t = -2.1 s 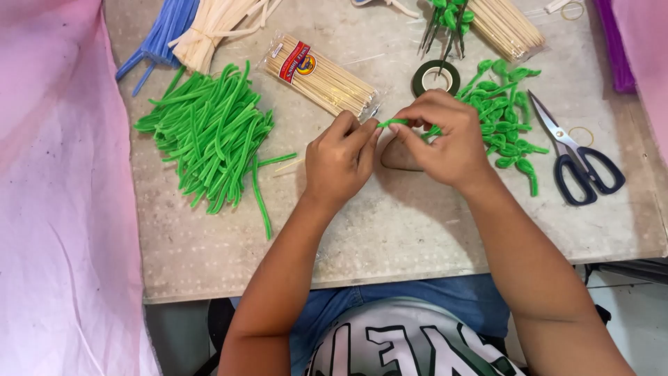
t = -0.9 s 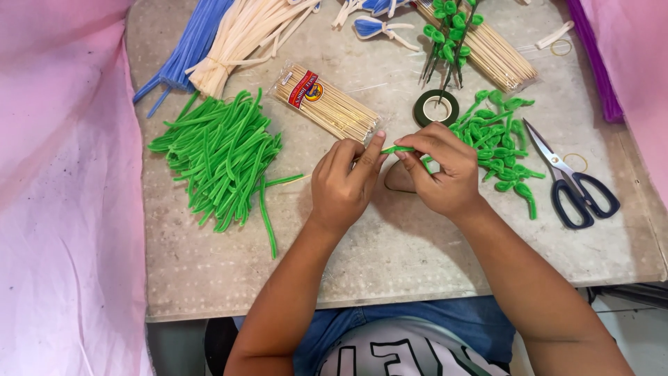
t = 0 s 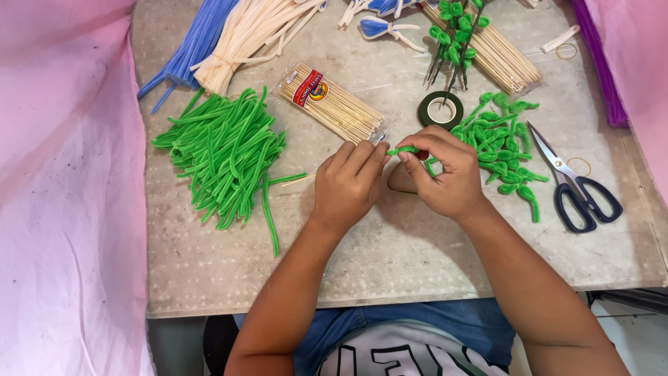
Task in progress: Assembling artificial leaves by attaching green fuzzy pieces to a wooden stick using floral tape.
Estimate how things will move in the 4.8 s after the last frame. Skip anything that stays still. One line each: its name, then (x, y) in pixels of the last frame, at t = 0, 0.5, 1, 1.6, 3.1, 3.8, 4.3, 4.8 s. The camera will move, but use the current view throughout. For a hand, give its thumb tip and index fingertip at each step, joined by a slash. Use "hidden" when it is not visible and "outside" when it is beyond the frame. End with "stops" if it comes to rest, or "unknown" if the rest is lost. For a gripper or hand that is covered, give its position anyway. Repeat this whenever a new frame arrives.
wooden skewer: (338, 168) (336, 170) (324, 165) (325, 168) (324, 177) (330, 174) (387, 133) (363, 139)
green pipe-cleaner leaf: (407, 150) (407, 154) (391, 144) (388, 141) (407, 161) (413, 160) (467, 122) (443, 132)
left hand: (385, 154)/(386, 145) (389, 158)/(394, 147) (372, 146)/(377, 145) (370, 145)/(375, 146) (386, 167)/(389, 158) (388, 170)/(394, 154) (354, 142)/(359, 127) (277, 120)/(294, 103)
right hand: (399, 147)/(395, 144) (399, 152)/(396, 150) (415, 194)/(415, 185) (410, 176)/(404, 158) (393, 169)/(388, 160) (399, 164)/(401, 160) (449, 126)/(450, 118) (425, 135)/(427, 130)

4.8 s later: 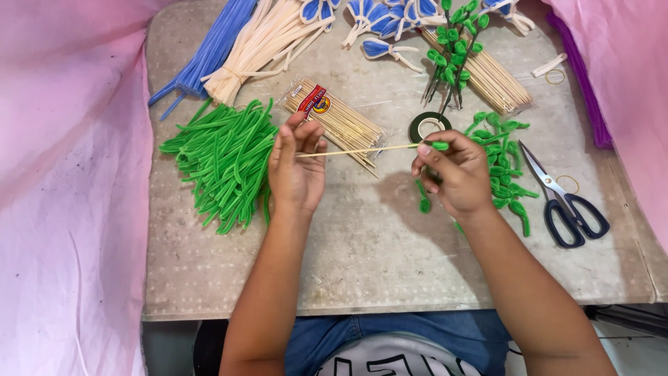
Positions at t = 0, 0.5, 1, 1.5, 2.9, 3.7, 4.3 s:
wooden skewer: (363, 150) (362, 139) (305, 179) (354, 210) (339, 183) stops
green pipe-cleaner leaf: (439, 146) (438, 147) (400, 167) (407, 163) (410, 175) (414, 174) (404, 175)
left hand: (283, 129)/(299, 114) (284, 128)/(304, 111) (266, 125)/(285, 122) (376, 177)/(380, 195) (384, 174)/(384, 160) (382, 178)/(400, 164) (377, 173)/(385, 168)
right hand: (422, 148)/(425, 144) (423, 145)/(425, 140) (386, 174)/(387, 166) (393, 171)/(393, 166) (394, 182)/(397, 174) (400, 179)/(404, 174) (392, 182)/(394, 179)

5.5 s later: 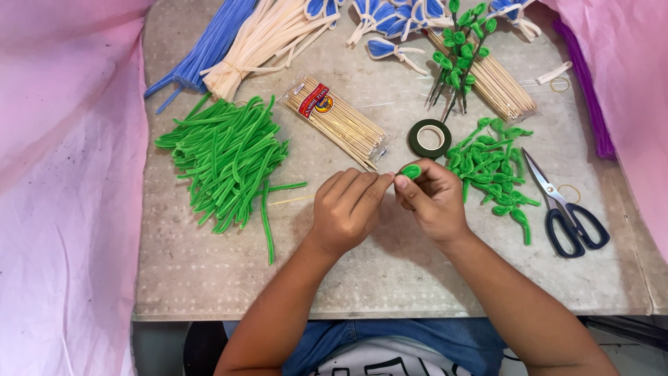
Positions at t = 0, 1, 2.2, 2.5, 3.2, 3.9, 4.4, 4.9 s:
wooden skewer: (339, 190) (353, 196) (347, 196) (349, 198) (383, 213) (391, 218) (371, 210) (367, 210)
green pipe-cleaner leaf: (411, 171) (409, 170) (416, 174) (415, 176) (412, 176) (419, 186) (421, 171) (420, 168)
left hand: (385, 179)/(394, 172) (385, 177)/(391, 173) (385, 178)/(398, 170) (386, 177)/(396, 172) (398, 191)/(408, 199) (404, 200)/(410, 210) (403, 185)/(410, 179) (404, 187)/(409, 182)
right hand: (398, 179)/(399, 182) (403, 192)/(406, 190) (400, 179)/(403, 172) (397, 178)/(400, 174) (406, 183)/(406, 183) (412, 195)/(408, 197) (411, 182)/(419, 188) (411, 181)/(419, 187)

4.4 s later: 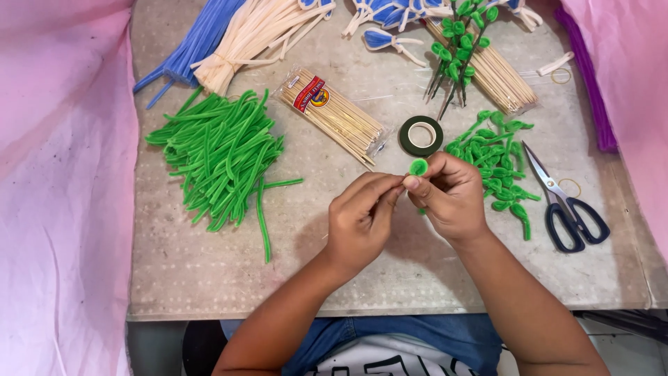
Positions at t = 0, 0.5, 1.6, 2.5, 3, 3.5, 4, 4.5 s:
wooden skewer: (367, 207) (363, 207) (379, 211) (381, 196) (388, 201) (390, 210) (387, 205) (389, 195)
green pipe-cleaner leaf: (419, 167) (417, 164) (421, 173) (421, 158) (430, 156) (425, 153) (416, 150) (424, 143)
left hand: (400, 182)/(407, 175) (401, 184)/(406, 179) (406, 195)/(409, 203) (397, 178)/(403, 182) (408, 187)/(410, 192) (413, 194)/(416, 199) (397, 179)/(408, 188) (402, 182)/(402, 183)
right hand: (409, 178)/(417, 184) (408, 177)/(416, 183) (411, 184)/(413, 186) (406, 173)/(409, 171) (412, 173)/(421, 176) (405, 178)/(411, 182) (413, 177)/(410, 176) (407, 171)/(414, 174)

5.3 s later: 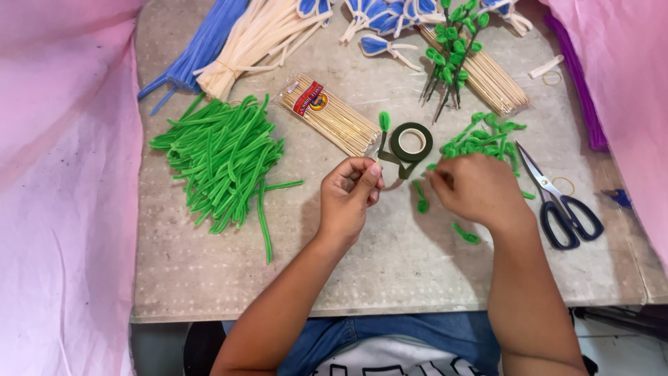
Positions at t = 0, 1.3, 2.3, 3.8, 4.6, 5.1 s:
wooden skewer: (372, 178) (375, 187) (381, 189) (382, 187) (378, 186) (374, 185)
green pipe-cleaner leaf: (384, 121) (411, 139) (410, 136) (411, 135) (414, 140) (414, 140)
left hand: (377, 164)/(379, 169) (388, 172)/(387, 172) (390, 172)/(392, 174) (395, 171)/(398, 169) (392, 171)/(399, 170) (388, 170)/(395, 173)
right hand: (434, 177)/(446, 185) (420, 156)/(412, 153) (416, 162)/(414, 159) (412, 156)/(410, 157) (406, 161)/(407, 159) (395, 169)/(397, 171)

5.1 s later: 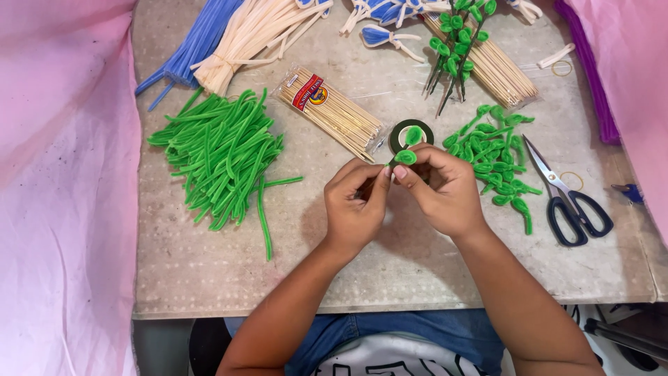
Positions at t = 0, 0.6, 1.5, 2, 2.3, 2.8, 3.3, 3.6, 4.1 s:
wooden skewer: (373, 183) (365, 183) (380, 192) (388, 215) (388, 193) (381, 194) (385, 190) (390, 191) (382, 182)
green pipe-cleaner leaf: (413, 136) (410, 132) (409, 138) (417, 166) (417, 148) (410, 142) (419, 138) (423, 134) (420, 119)
green pipe-cleaner leaf: (405, 158) (401, 151) (405, 166) (393, 178) (409, 149) (401, 169) (405, 163) (408, 159) (397, 133)
left hand: (387, 167)/(395, 171) (381, 164)/(387, 175) (387, 173)/(394, 192) (394, 196)/(405, 206) (395, 179)/(398, 179) (388, 172)/(398, 187) (394, 173)/(403, 179) (396, 176)/(408, 192) (387, 165)/(394, 169)
right hand: (395, 165)/(396, 168) (394, 164)/(395, 167) (398, 165)/(397, 164) (404, 189)/(404, 193) (402, 172)/(403, 175) (397, 174)/(395, 172) (394, 169)/(391, 164) (403, 171)/(405, 175) (400, 167)/(396, 160)

